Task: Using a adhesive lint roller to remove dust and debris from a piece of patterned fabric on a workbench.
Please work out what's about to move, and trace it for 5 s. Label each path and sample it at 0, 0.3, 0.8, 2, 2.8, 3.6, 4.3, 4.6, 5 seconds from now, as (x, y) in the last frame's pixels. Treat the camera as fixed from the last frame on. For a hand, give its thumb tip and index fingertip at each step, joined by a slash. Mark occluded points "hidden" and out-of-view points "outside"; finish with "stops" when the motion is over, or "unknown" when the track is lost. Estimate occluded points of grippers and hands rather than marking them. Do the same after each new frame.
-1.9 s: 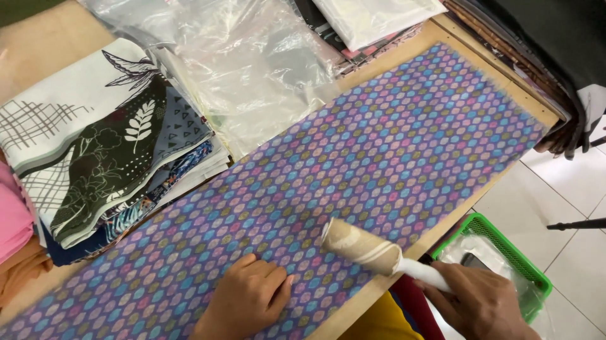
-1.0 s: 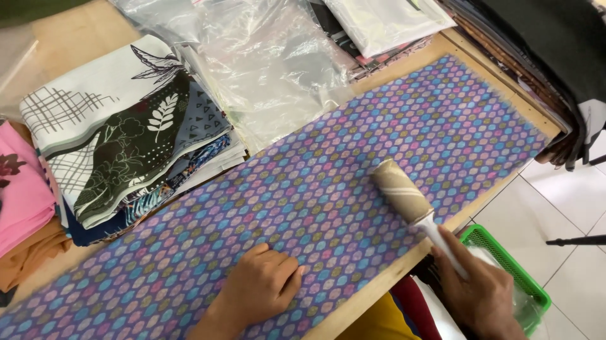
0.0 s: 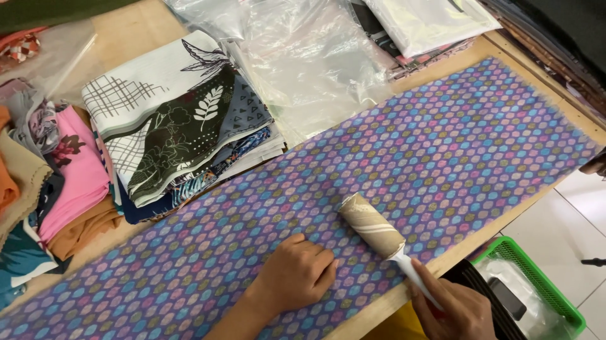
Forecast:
lint roller with white handle: (381, 234) (375, 240) (363, 248) (408, 245) (371, 262) (367, 276) (366, 273) (386, 238) (481, 178)
left hand: (336, 262)/(319, 275) (337, 260)/(320, 273) (340, 259)/(322, 271) (330, 255)/(311, 271) (321, 255)/(305, 275) (327, 265)/(310, 280) (332, 262)/(313, 279) (329, 257)/(314, 275) (328, 252)/(312, 274)
right hand: (413, 287)/(416, 258) (405, 307)/(400, 278) (410, 327)/(421, 320) (412, 306)/(411, 296) (409, 294)/(405, 298) (405, 330)/(398, 310) outside (435, 288)/(416, 267) (510, 226)/(527, 212)

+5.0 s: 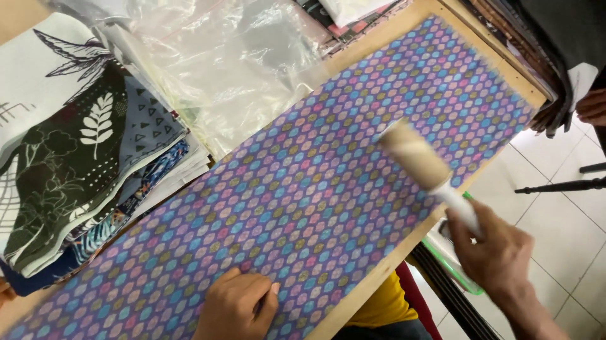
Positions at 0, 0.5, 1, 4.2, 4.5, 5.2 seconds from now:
lint roller with white handle: (423, 166) (466, 134) (438, 153) (471, 102) (442, 151) (398, 172)
left hand: (273, 282)/(259, 308) (274, 282)/(259, 309) (273, 280)/(258, 308) (265, 298)/(248, 323) (265, 297)/(248, 323) (269, 292)/(254, 315)
right hand: (452, 216)/(467, 199) (484, 170)/(510, 194) (464, 180)/(491, 197) (456, 118)/(458, 122) (474, 143)/(475, 152) (428, 215)/(441, 214)

